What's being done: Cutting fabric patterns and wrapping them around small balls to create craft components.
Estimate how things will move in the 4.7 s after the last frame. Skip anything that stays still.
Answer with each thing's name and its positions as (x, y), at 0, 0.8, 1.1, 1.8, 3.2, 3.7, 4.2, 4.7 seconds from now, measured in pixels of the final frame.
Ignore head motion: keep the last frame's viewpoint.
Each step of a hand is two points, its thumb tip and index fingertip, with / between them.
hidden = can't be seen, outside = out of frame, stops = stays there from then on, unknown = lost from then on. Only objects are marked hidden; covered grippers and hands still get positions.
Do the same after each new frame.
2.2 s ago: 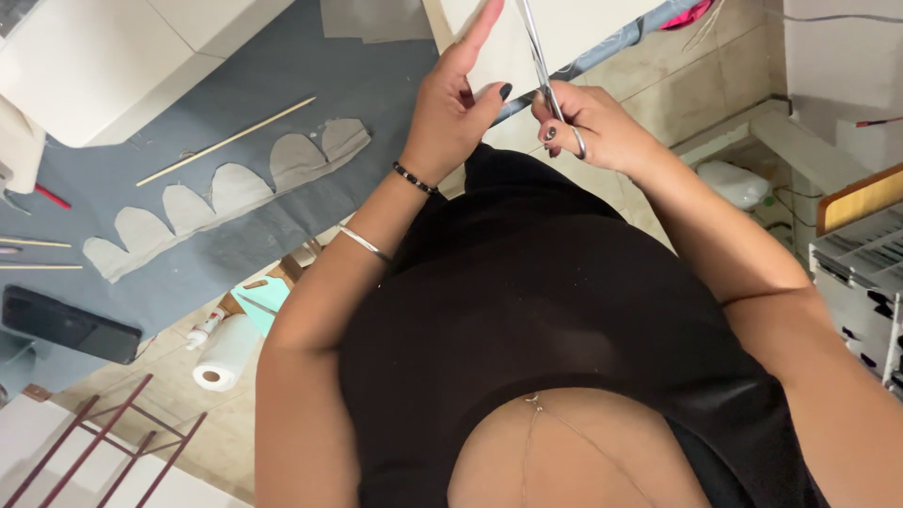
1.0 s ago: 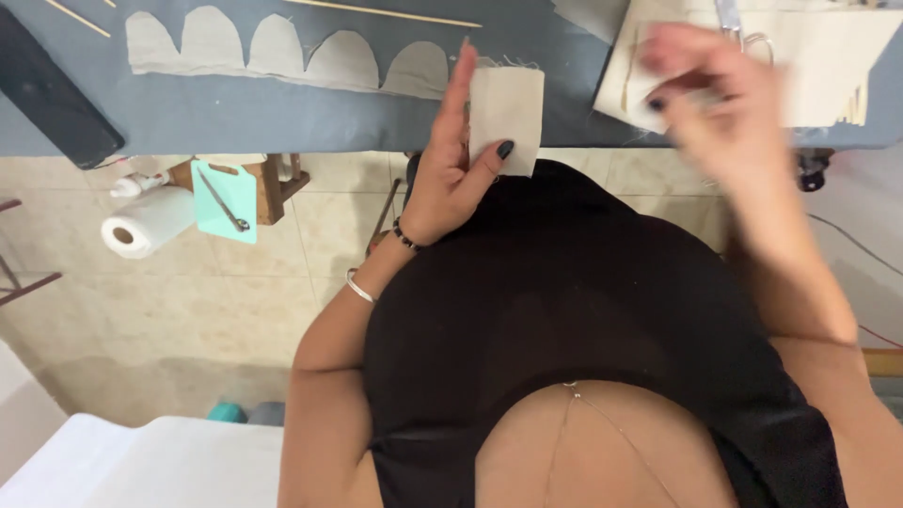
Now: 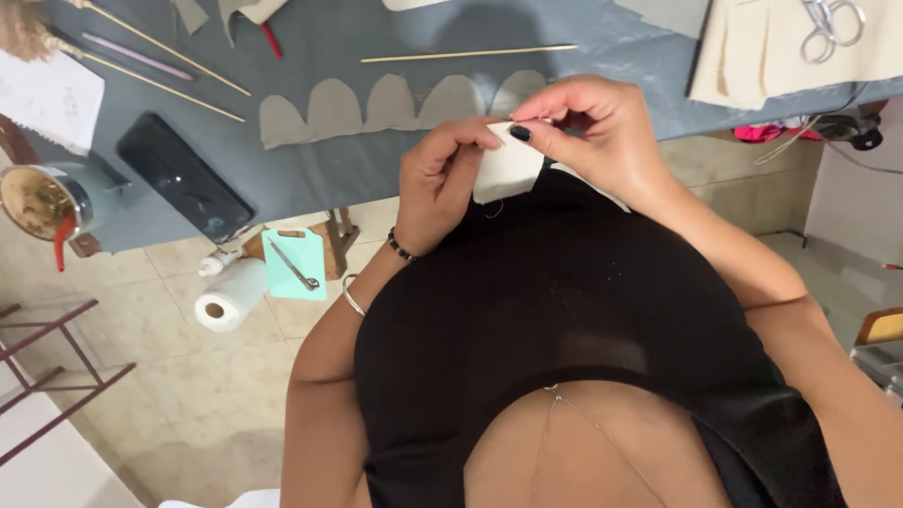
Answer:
small cream fabric piece: (506, 164) (503, 162) (498, 179) (500, 158) (500, 144) (502, 177) (374, 123) (353, 65)
wooden skewer: (468, 54) (468, 54) (468, 54) (468, 54) (468, 54) (468, 54) (465, 55) (493, 119)
left hand: (476, 140)/(496, 146) (484, 159)/(492, 139) (479, 159)/(500, 139) (456, 148)/(480, 94) (486, 157)/(501, 152) (493, 180)/(502, 181) (366, 130)/(371, 123) (344, 89)/(343, 57)
right hand: (520, 128)/(516, 116) (519, 153)/(517, 133) (521, 142)/(517, 145) (527, 134)/(525, 121) (515, 148)/(518, 126) (517, 166)/(505, 159) (497, 56)/(477, 48) (520, 129)/(488, 123)

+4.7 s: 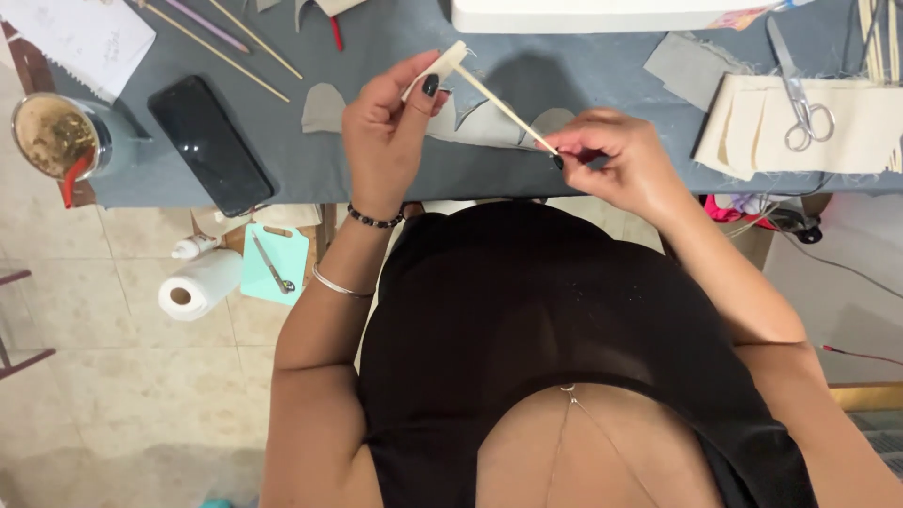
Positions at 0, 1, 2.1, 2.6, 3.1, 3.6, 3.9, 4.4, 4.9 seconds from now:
small cream fabric piece: (439, 68) (527, 101) (538, 50) (552, 45) (548, 46) (550, 49) (542, 45) (535, 50) (544, 93)
wooden skewer: (543, 143) (648, 229) (543, 145) (547, 143) (548, 146) (538, 141) (552, 138) (537, 143) (551, 166)
left hand: (427, 86)/(430, 59) (516, 112)/(526, 88) (536, 54)/(521, 41) (527, 60)/(542, 36) (536, 66)/(541, 20) (538, 67)/(549, 29) (530, 68)/(521, 34) (533, 68)/(544, 53) (544, 105)/(540, 82)
right hand: (563, 157)/(539, 145) (611, 195)/(604, 197) (550, 72)/(564, 23) (560, 61)/(568, 53) (543, 93)/(555, 62) (547, 66)/(543, 64) (546, 62)/(550, 72) (539, 80)/(539, 69) (553, 119)/(554, 102)

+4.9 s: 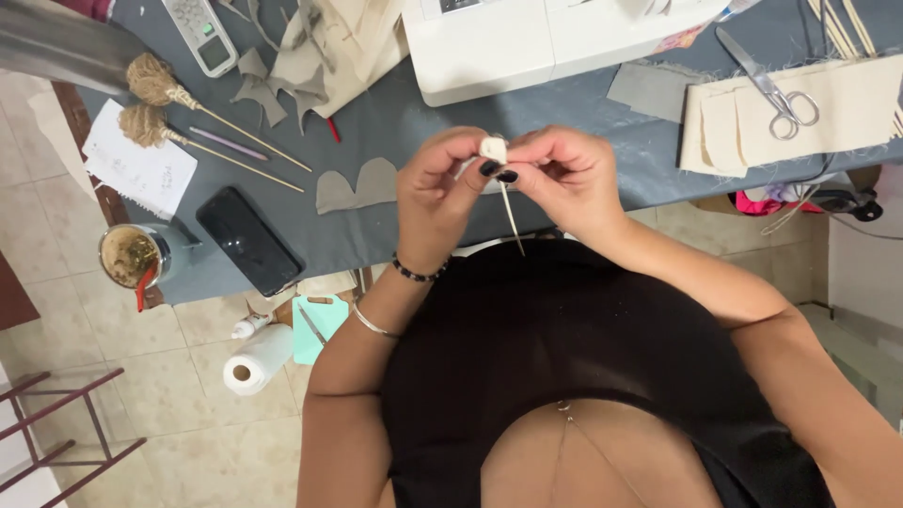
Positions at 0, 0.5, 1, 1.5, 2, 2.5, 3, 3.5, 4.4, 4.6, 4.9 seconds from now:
small cream fabric piece: (492, 150) (508, 193) (521, 219) (533, 183) (508, 132) (486, 127) (466, 128) (459, 132) (241, 270) (247, 276) (260, 269)
wooden skewer: (509, 209) (507, 209) (521, 240) (505, 214) (488, 201) (490, 200) (467, 212) (398, 241) (292, 284) (295, 287) (303, 284)
left hand: (493, 160)/(487, 142) (504, 194)/(502, 177) (524, 225)/(515, 205) (517, 190)/(525, 180) (504, 151)/(515, 158) (488, 148)/(502, 157) (467, 150)/(485, 140) (456, 155)/(461, 138) (251, 273)/(268, 275) (255, 280)/(271, 281) (267, 273)/(284, 274)
right hand: (506, 169)/(503, 155) (514, 195)/(515, 175) (518, 231)/(515, 206) (528, 196)/(533, 176) (523, 137)/(505, 117) (499, 130)/(498, 121) (500, 142)/(479, 123) (504, 147)/(483, 133) (628, 151)/(625, 162) (621, 142)/(623, 171) (616, 143)/(600, 131)

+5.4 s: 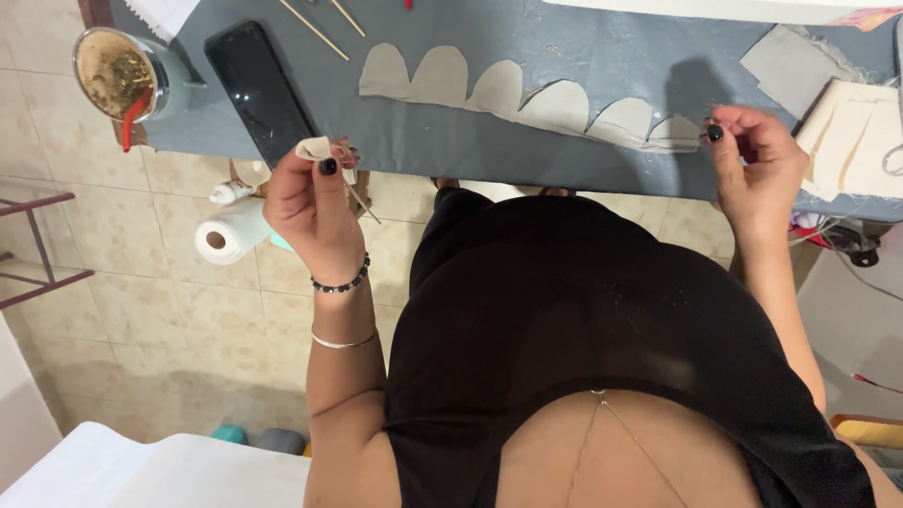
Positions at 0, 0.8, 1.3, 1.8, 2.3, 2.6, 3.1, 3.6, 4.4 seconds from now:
small cream fabric piece: (315, 150) (340, 146) (324, 179) (305, 212) (466, 102) (530, 54) (551, 49) (563, 58) (580, 117)
wooden skewer: (350, 190) (365, 191) hidden hidden hidden hidden (440, 133) stops
short piece of jute twine: hidden hidden hidden hidden (443, 47) (528, 11) (557, 65) (564, 79) (569, 111)
left hand: (322, 157)/(334, 157) (344, 156)/(349, 148) (326, 183)/(330, 176) (303, 210)/(305, 205) (439, 97)/(451, 92) (514, 75)/(520, 63) (527, 56)/(537, 54) (541, 66)/(548, 64) (555, 103)/(554, 125)
right hand: (716, 127)/(720, 114) (710, 134)/(710, 124) (438, 20)/(422, 17) unknown

